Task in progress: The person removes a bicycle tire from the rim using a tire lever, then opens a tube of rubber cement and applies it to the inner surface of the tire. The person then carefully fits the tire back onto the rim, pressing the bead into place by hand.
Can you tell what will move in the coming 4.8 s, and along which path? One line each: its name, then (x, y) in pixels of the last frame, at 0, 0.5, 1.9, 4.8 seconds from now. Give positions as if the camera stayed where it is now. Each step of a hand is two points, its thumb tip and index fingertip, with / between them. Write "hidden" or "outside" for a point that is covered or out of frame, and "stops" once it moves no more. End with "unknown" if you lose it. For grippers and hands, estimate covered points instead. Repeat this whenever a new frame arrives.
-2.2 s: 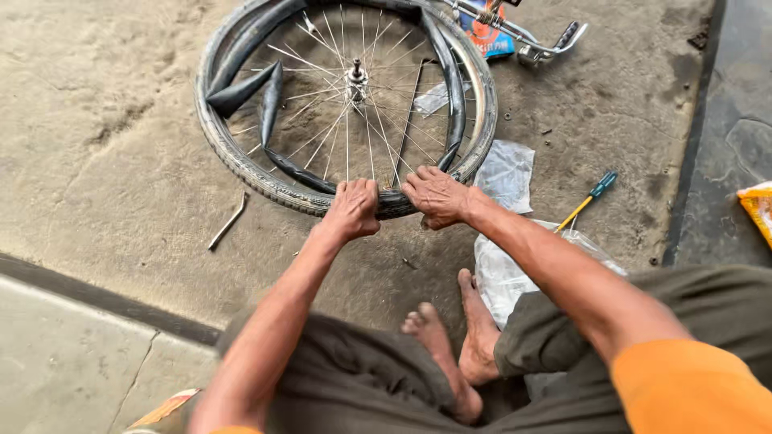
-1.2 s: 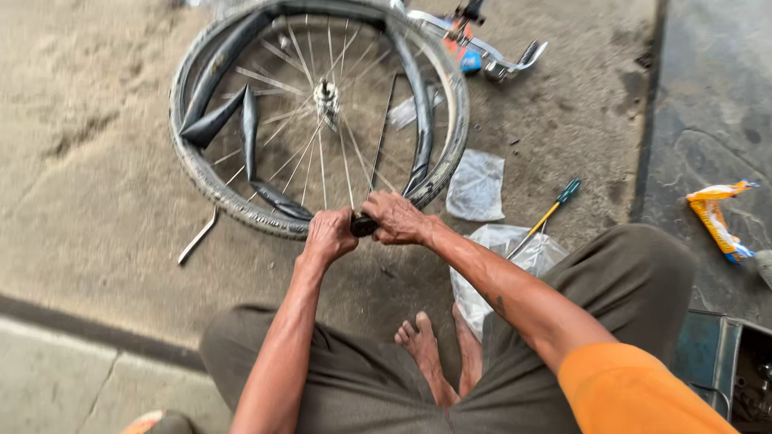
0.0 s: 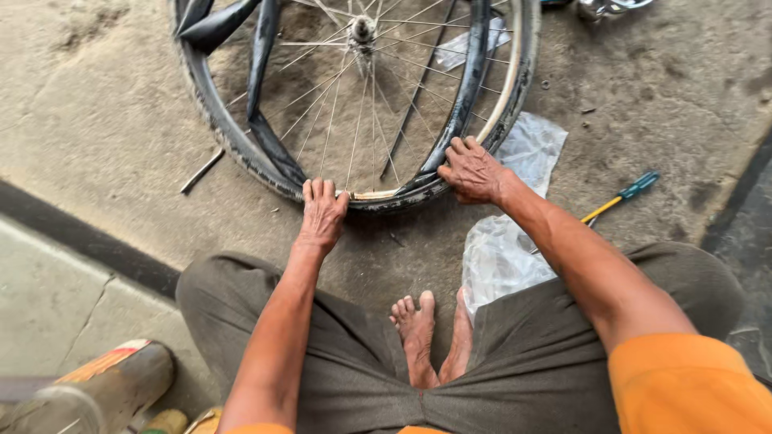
black rubber inner tube: (259, 72) (258, 71) (287, 99) (287, 96)
left hand: (336, 213)/(345, 195) (333, 207)/(340, 198) (371, 218)/(375, 198) (98, 296)/outside
right hand: (459, 189)/(449, 171) (438, 201)/(433, 181) (403, 215)/(389, 193) (408, 213)/(395, 187)

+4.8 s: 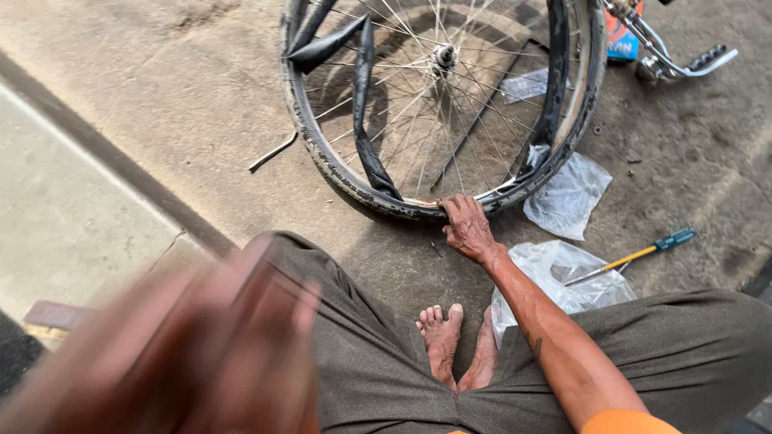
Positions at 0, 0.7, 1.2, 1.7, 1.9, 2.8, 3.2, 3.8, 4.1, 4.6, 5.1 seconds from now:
spoked bicycle wheel with black tire: (442, 66) (441, 78) (442, 70) (440, 82) (440, 77) (444, 82) (443, 90) (439, 97) (443, 87) (441, 88) (443, 81)
black rubber inner tube: (361, 102) (357, 116) (359, 110) (366, 124) (364, 120) (366, 124) (365, 135) (361, 137) (361, 133) (364, 128) (365, 118)
left hand: (321, 209)/(265, 183) (408, 220)/(415, 210) (369, 214)/(388, 200) (396, 222)/(416, 207) (407, 218)/(422, 208) (428, 238)/(434, 217) (431, 241)/(435, 225) (430, 234)/(430, 227) (424, 230)/(426, 221) (425, 233)/(421, 216) (432, 228)/(426, 210)
right hand: (449, 229)/(442, 202) (443, 216)/(434, 205) (440, 210)/(439, 206) (445, 203)/(457, 205) (446, 195)/(459, 202) (450, 235)/(443, 216) (448, 241)/(444, 228) (448, 236)/(447, 230) (446, 232)/(447, 224) (448, 232)/(449, 222) (462, 225)/(463, 211)

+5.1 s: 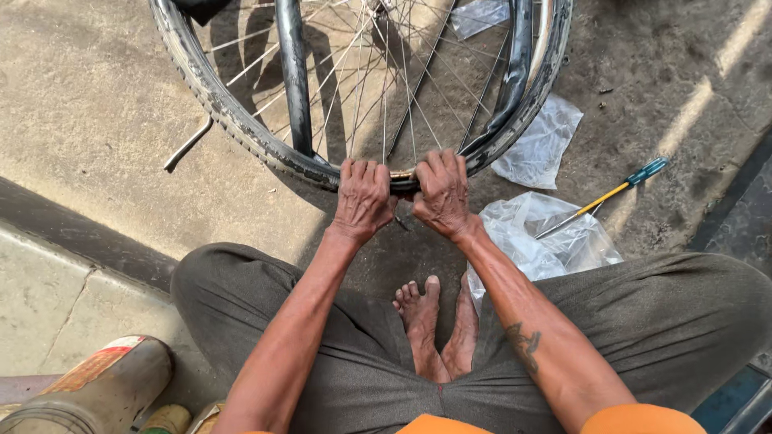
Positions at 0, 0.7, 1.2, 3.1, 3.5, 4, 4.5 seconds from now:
spoked bicycle wheel with black tire: (376, 24) outside outside (395, 43) stops
black rubber inner tube: (296, 75) (298, 53) (280, 37) (477, 70) stops
left hand: (393, 196)/(383, 179) (391, 175)/(387, 156) (394, 191)/(382, 160) (120, 423)/(129, 394) (318, 258)/(318, 246) (315, 257)/(317, 250) (345, 98)/(339, 98)
right hand: (424, 191)/(423, 177) (407, 174)/(413, 143) (437, 158)/(438, 126) unknown

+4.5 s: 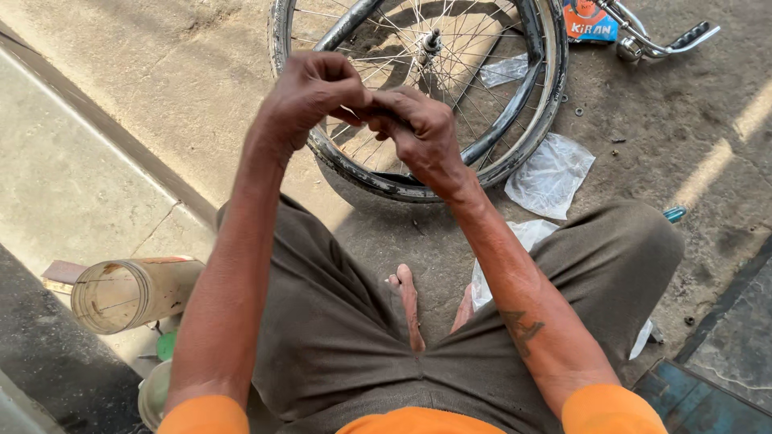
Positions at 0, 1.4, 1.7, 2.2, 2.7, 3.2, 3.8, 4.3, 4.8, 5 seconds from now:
spoked bicycle wheel with black tire: (426, 54) (403, 50) stops
black rubber inner tube: (507, 121) (521, 133) (524, 127) (521, 131) stops
left hand: (365, 95)/(361, 95) (322, 117)/(310, 122) (321, 116)/(308, 119) stops
right hand: (375, 114)/(362, 99) (335, 140)/(332, 136) (332, 137)/(330, 133) (333, 139)/(330, 134) (319, 131)/(335, 147) (316, 125)/(336, 144) (322, 109)/(331, 126) (322, 105)/(331, 128) (323, 112)/(335, 132) (316, 113)/(328, 133)

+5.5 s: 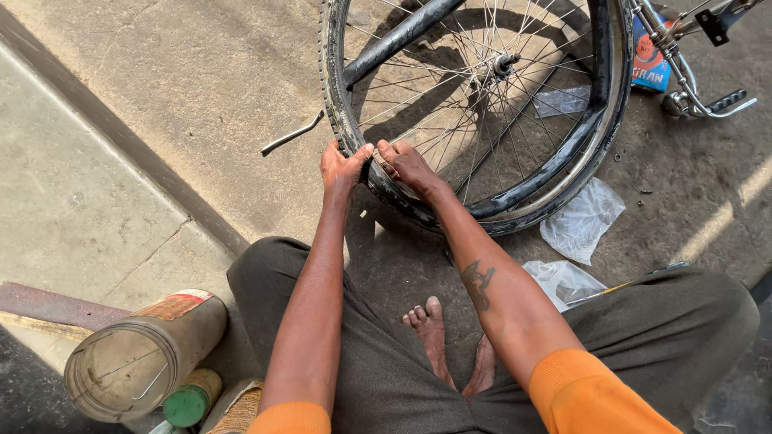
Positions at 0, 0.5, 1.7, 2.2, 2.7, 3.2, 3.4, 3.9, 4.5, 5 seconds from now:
black rubber inner tube: (549, 171) (592, 142) (582, 136) (583, 135) (581, 136) (589, 134) (584, 137) (567, 146) (561, 143) (598, 149)
left hand: (378, 134)/(357, 132) (434, 227)/(438, 199) (401, 204)/(420, 193) (411, 223)/(423, 206) (424, 222)/(421, 211) (432, 198)/(433, 179) (452, 228)/(478, 219) (426, 229)/(437, 215) (440, 228)/(443, 210) (429, 225)/(451, 201)
right hand: (364, 141)/(379, 159) (526, 220)/(507, 200) (483, 233)/(477, 219) (452, 239)/(439, 216) (470, 204)/(470, 178) (529, 237)/(504, 195) (513, 235)/(491, 196) (485, 239)/(481, 222) (458, 223)/(450, 214) (530, 243)/(521, 209)

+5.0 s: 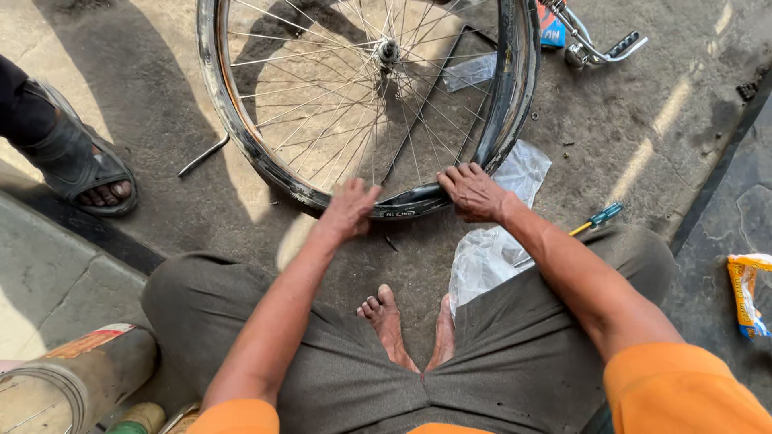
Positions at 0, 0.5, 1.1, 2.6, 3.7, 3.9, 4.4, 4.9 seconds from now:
black rubber inner tube: (499, 108) (499, 93) (493, 94) (323, 111) (246, 134) (249, 137) (248, 120) (247, 109)
left hand: (363, 214)/(379, 186) (386, 220)/(394, 194) (379, 222)/(383, 209) (268, 94)/(279, 90) (322, 151)/(328, 135) (336, 213)/(361, 194) (349, 208)/(351, 197) (350, 204)/(368, 192)
right hand: (461, 211)/(445, 180) (444, 206)/(434, 190) (416, 215)/(414, 208) (381, 203)/(387, 183) (404, 214)/(408, 190) (405, 228)/(406, 195) (418, 215)/(410, 194) (413, 215)/(403, 198)

